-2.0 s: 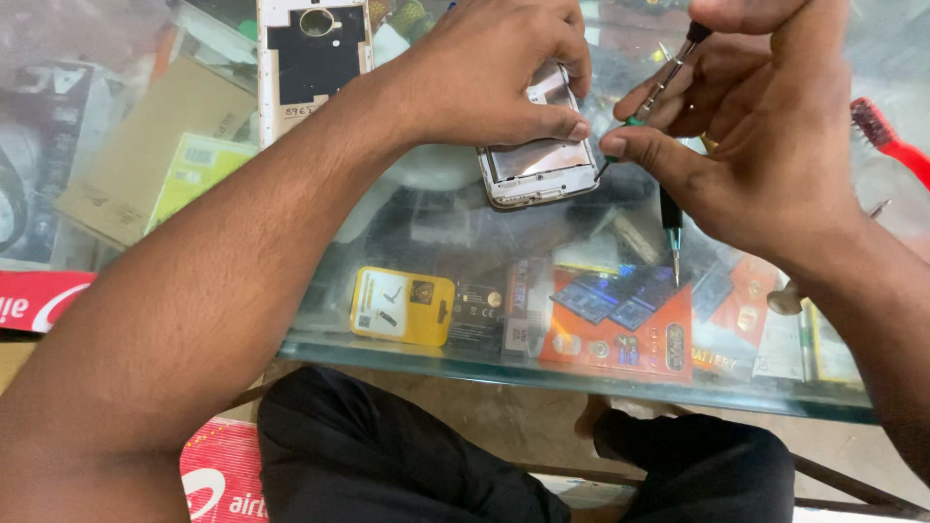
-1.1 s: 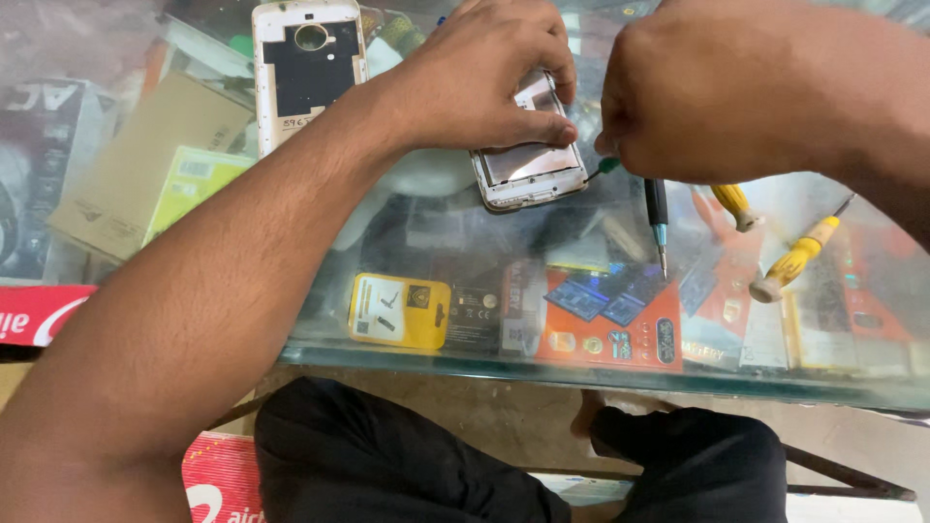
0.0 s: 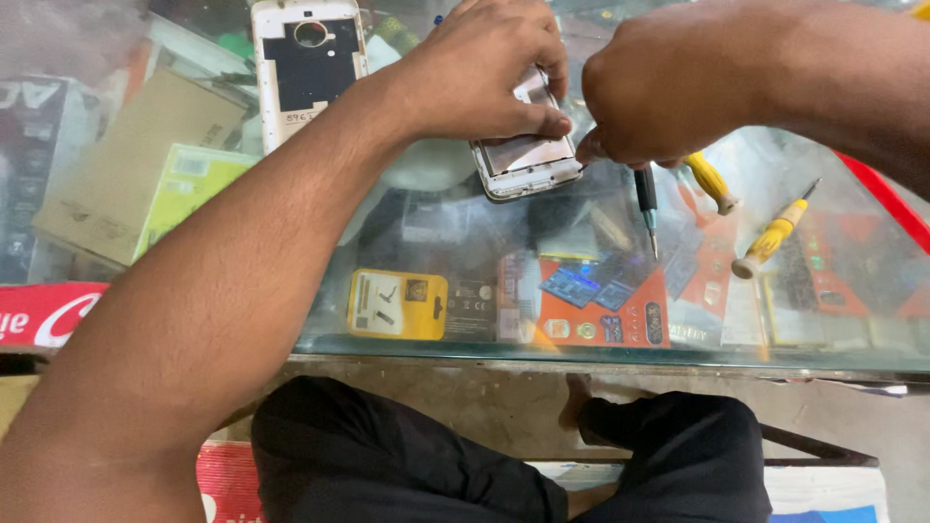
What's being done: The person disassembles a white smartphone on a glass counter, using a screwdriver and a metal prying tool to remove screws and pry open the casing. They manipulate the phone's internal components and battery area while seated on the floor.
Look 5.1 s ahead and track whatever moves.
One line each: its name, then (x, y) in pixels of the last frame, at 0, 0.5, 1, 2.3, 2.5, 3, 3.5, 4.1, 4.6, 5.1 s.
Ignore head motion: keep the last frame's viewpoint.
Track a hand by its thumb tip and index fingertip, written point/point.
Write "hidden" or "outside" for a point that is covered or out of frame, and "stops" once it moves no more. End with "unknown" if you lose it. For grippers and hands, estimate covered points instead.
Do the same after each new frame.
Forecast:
small green and silver screwdriver: hidden (596, 154) hidden hidden (591, 153) (691, 70) (692, 79) (690, 76) stops
left hand: (560, 134)/(547, 100) (556, 135)/(547, 99) (555, 137)/(552, 86) (556, 138)/(545, 94) (550, 133)/(538, 109) (555, 136)/(545, 101) (562, 165)/(544, 111) (555, 145)/(541, 112) (493, 184)/(553, 105) (484, 195)/(548, 104)
right hand: (589, 161)/(660, 162) (592, 139)/(655, 152) (593, 126)/(620, 139) (578, 126)/(594, 109) (626, 143)/(575, 106) (656, 68)/(681, 55) (673, 80)/(686, 70) (665, 77)/(680, 69) (656, 75)/(677, 73) (664, 92)/(674, 82)

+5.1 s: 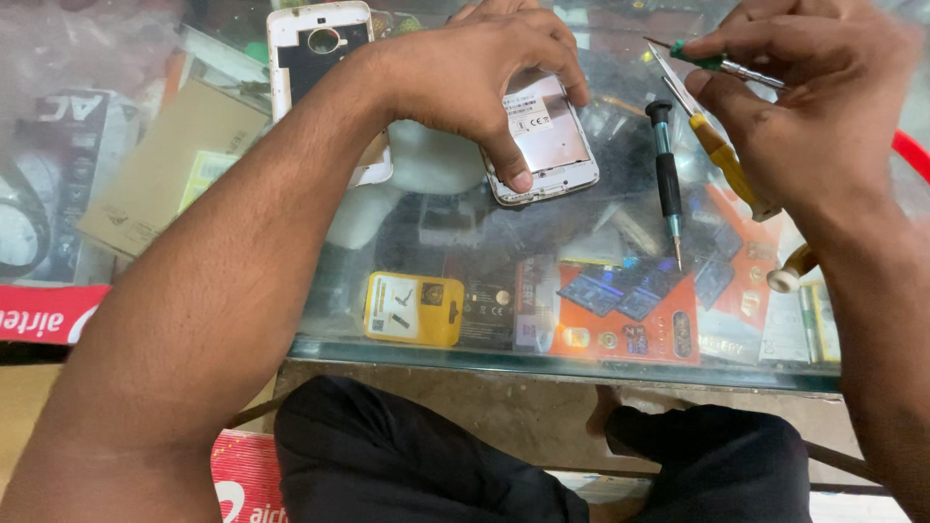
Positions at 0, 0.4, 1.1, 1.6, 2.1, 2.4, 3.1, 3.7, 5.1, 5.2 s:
small green and silver screwdriver: (724, 65) (661, 143) (608, 160) (604, 153) (608, 154) (611, 154) (616, 149) hidden (605, 154) (611, 149)
left hand: (506, 197)/(573, 101) (508, 194)/(574, 100) (514, 192)/(575, 100) (530, 184)/(588, 86) (534, 184)/(589, 101) (533, 177)/(588, 89) (535, 177)/(590, 86) (534, 182)/(595, 103) (546, 184)/(606, 115) (544, 182)/(596, 103)
right hand: (700, 86)/(710, 75) (650, 162)/(654, 140) (623, 153)/(632, 132) (609, 133)/(651, 141) (646, 150)/(651, 142) (611, 150)/(700, 146) (618, 138)/(671, 120) (631, 147)/(671, 127) (616, 138)/(589, 68) (635, 131)/(600, 62)

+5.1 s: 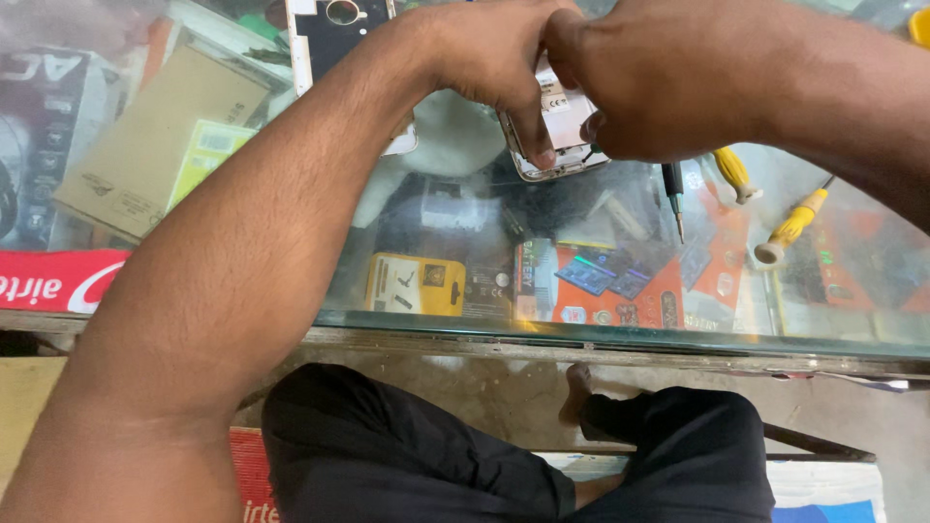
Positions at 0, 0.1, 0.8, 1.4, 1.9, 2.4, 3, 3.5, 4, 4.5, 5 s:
small green and silver screwdriver: (594, 147) (600, 142) (600, 144) (600, 145) (616, 134) (602, 141) (602, 147) (600, 147) (613, 139) (625, 132) (675, 127)
left hand: (540, 174)/(595, 111) (536, 172)/(585, 99) (531, 169)/(579, 98) (527, 166)/(581, 97) (531, 170)/(586, 97) (528, 171)/(577, 100) (536, 170)/(584, 101) (535, 167)/(588, 97) (536, 171)/(584, 101) (534, 173)/(588, 93) (527, 167)/(579, 93)
right hand: (606, 132)/(581, 65) (623, 125)/(591, 60) (572, 129)/(581, 71) (576, 116)/(632, 109) (608, 189)/(626, 136) (592, 178)/(632, 131) (626, 125)/(639, 118) (592, 133)/(622, 96) (586, 132)/(609, 98) (649, 145)/(614, 88) (683, 143)/(683, 130)

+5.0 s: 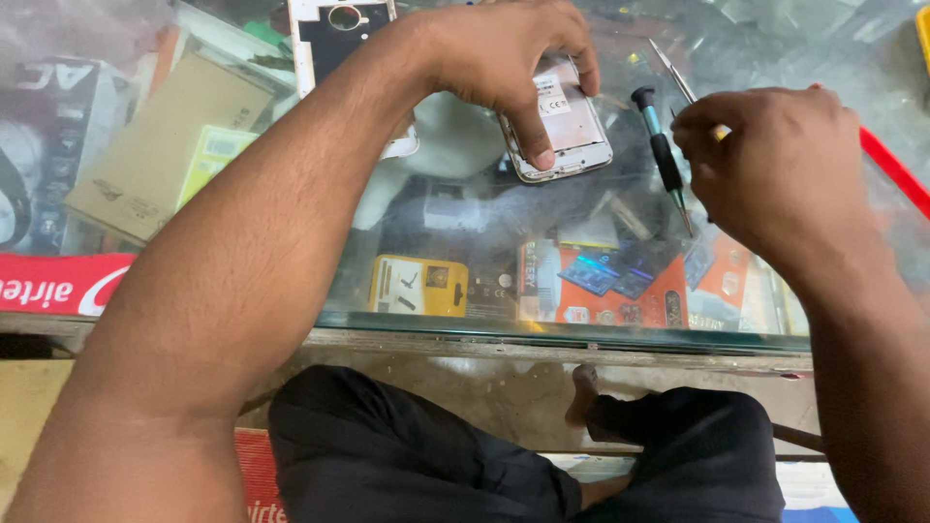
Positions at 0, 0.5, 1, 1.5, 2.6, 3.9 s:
small green and silver screwdriver: (679, 125) (715, 221) stops
black and teal screwdriver: (664, 158) (687, 85) (655, 64) (639, 74) (660, 57) (642, 70)
left hand: (531, 167)/(582, 92) (531, 166)/(581, 88) (513, 177)/(567, 96) (512, 178)/(572, 93) (514, 181)/(573, 91) (514, 180)/(567, 80)
right hand: (687, 141)/(688, 128) (693, 85)/(731, 47) (667, 79)/(692, 36) (635, 100)/(683, 44) (605, 121)/outside (625, 114)/outside

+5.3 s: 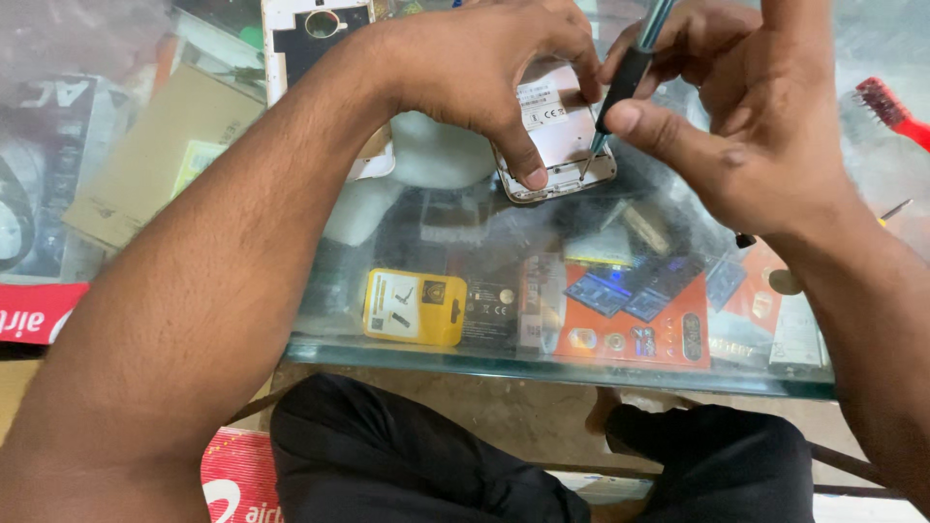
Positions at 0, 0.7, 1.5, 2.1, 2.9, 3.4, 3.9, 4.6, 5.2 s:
right hand: (611, 122)/outside (642, 111)/(717, 2) (629, 121)/outside (625, 125)/outside (629, 131)/outside (591, 137)/outside (588, 132)/outside (592, 137)/outside (615, 124)/outside

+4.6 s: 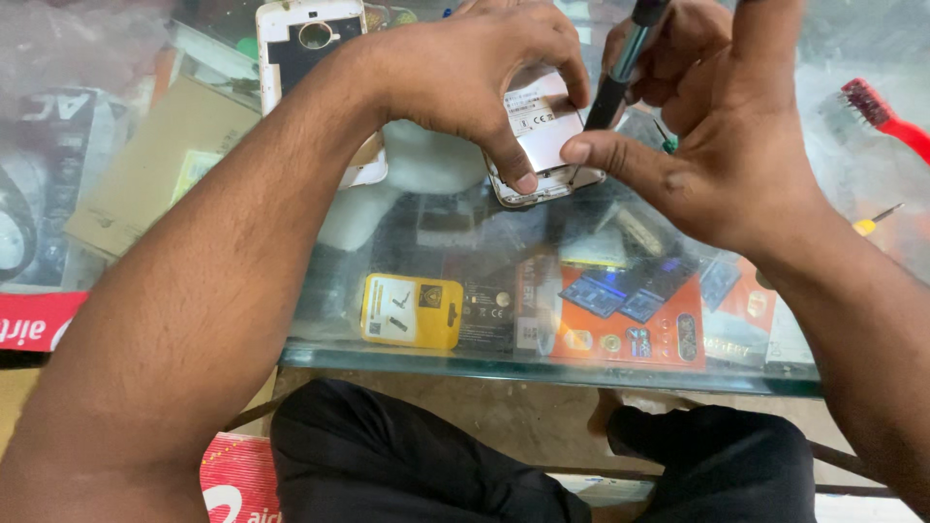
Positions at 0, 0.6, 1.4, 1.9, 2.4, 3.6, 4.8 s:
right hand: (584, 140)/outside (607, 127)/outside (580, 141)/outside (577, 144)/outside (587, 133)/outside (588, 125)/outside (597, 128)/outside

